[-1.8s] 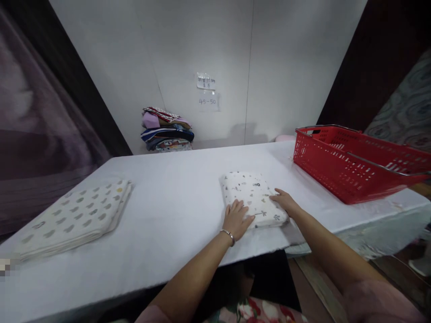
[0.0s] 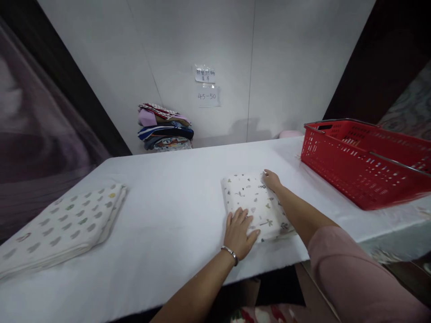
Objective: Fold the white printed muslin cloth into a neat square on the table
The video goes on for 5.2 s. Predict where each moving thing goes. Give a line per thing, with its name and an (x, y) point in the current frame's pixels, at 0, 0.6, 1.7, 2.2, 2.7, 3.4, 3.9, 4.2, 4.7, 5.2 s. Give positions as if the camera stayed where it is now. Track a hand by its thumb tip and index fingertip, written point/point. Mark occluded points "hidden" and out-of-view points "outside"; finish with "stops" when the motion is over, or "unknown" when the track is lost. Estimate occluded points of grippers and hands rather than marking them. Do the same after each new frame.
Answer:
white printed muslin cloth: (255, 205) (254, 205) (216, 207) (219, 206) (218, 207) stops
left hand: (258, 232)/(255, 218) (243, 217)/(231, 205) (211, 234)/(210, 232) (214, 234)/(215, 239) (213, 245)/(214, 236) (208, 259)/(212, 247) (230, 223)/(227, 209) stops
right hand: (263, 176)/(262, 169) (285, 212)/(285, 203) (252, 196)/(255, 197) (259, 194)/(260, 196) (259, 198)/(258, 203) (229, 214)/(225, 204) (232, 220)/(228, 209) (212, 200)/(209, 187) (214, 193)/(219, 182) (224, 193)/(227, 183)

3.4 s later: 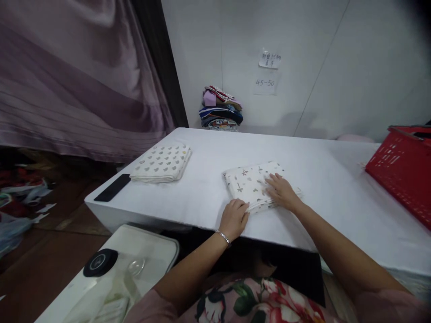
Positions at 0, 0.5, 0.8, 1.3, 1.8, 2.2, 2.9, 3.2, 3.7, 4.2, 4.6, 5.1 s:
white printed muslin cloth: (259, 186) (259, 185) (258, 183) (256, 185) (256, 186) (255, 189) (260, 188) (261, 188) (251, 182) stops
left hand: (247, 214)/(251, 208) (268, 197)/(266, 187) (268, 199)/(266, 187) (268, 200)/(265, 189) (269, 200)/(267, 190) (249, 181)/(241, 171) (242, 177)/(233, 169) (238, 181)/(228, 170) (267, 192)/(265, 189) (282, 205)/(280, 201) stops
right hand: (269, 190)/(265, 182) (270, 196)/(266, 188) (258, 174)/(256, 163) (256, 172)/(261, 165) (265, 174)/(268, 167) (265, 174)/(267, 167) (289, 176)/(287, 176) (292, 186)/(291, 188) (288, 202)/(286, 204) (287, 205)/(287, 209) (285, 206)/(287, 211) (285, 208)/(287, 210)

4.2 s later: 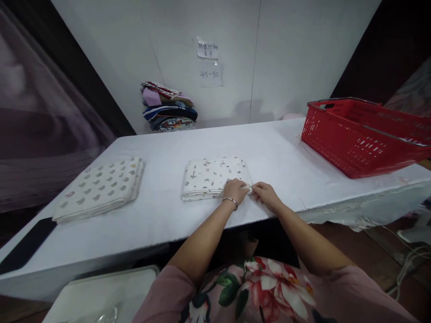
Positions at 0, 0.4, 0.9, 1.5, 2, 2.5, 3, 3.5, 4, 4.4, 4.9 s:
left hand: (248, 189)/(246, 186) (247, 188)/(245, 189) (248, 191)/(246, 188) (247, 186)/(247, 189) (247, 192)/(248, 190) (246, 189)/(246, 189) (246, 191)/(247, 191) (244, 186)/(244, 187) (247, 189)/(245, 190) (250, 195)/(248, 190) (241, 183)/(240, 181)

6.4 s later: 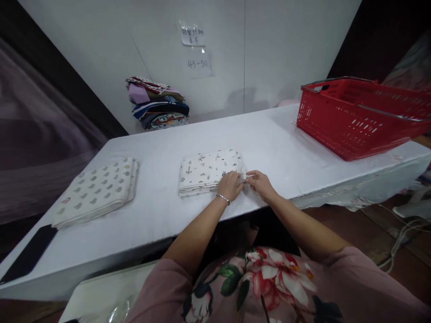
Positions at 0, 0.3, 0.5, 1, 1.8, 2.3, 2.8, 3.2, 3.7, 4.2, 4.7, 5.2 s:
left hand: (242, 184)/(241, 179) (238, 178)/(238, 175) (238, 178)/(238, 174) (238, 179)/(238, 176) (234, 174)/(237, 168) (234, 176)/(237, 170) (238, 180)/(241, 176) (241, 184)/(244, 181) (203, 192)/(203, 186) (185, 185)/(179, 186) (194, 191)/(187, 188) (216, 178)/(211, 169)
right hand: (246, 180)/(247, 176) (247, 178)/(248, 180) (242, 179)/(247, 183) (242, 181)/(247, 181) (245, 177)/(248, 181) (241, 180)/(245, 179) (244, 180)/(247, 175) (242, 174)/(245, 171) (243, 178)/(244, 172) (242, 178)/(245, 170) (249, 172)/(253, 163) (249, 175)/(251, 164)

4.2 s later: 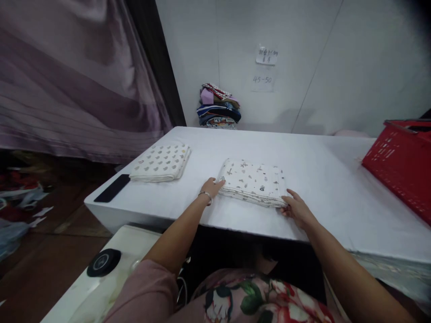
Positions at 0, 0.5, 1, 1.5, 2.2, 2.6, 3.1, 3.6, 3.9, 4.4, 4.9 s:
white printed muslin cloth: (253, 181) (257, 182) (256, 183) (255, 181) (255, 183) (255, 183) (256, 183) (255, 171) stops
left hand: (223, 181)/(217, 180) (229, 190)/(222, 184) (253, 186)/(249, 176) (252, 187)/(247, 176) (250, 170)/(244, 163) (243, 169)/(238, 163) (237, 170)/(229, 169) (233, 165)/(226, 161) (238, 176)/(238, 172) (247, 181)/(248, 180) (248, 181)/(249, 182)
right hand: (281, 196)/(285, 190) (290, 193)/(295, 185) (290, 196)/(293, 186) (265, 183)/(266, 169) (266, 177)/(269, 171) (266, 178)/(268, 172) (278, 182)/(286, 170) (279, 169)/(282, 165) (278, 176)/(275, 175) (268, 181)/(264, 182) (268, 184)/(265, 183)

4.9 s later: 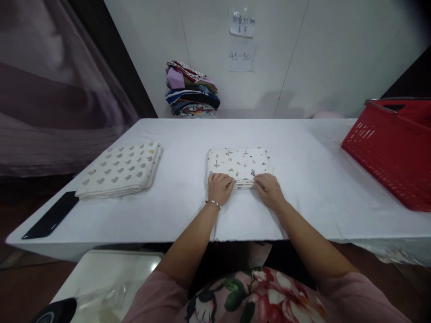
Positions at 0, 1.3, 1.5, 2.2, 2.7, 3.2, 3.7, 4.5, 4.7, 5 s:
right hand: (257, 182)/(252, 181) (256, 181)/(253, 181) (256, 181)/(252, 181) (256, 181)/(252, 180) (254, 184)/(251, 180) (254, 184)/(250, 180) (257, 182)/(252, 181) (271, 184)/(266, 180) (285, 180)/(282, 177) (280, 176)/(280, 182)

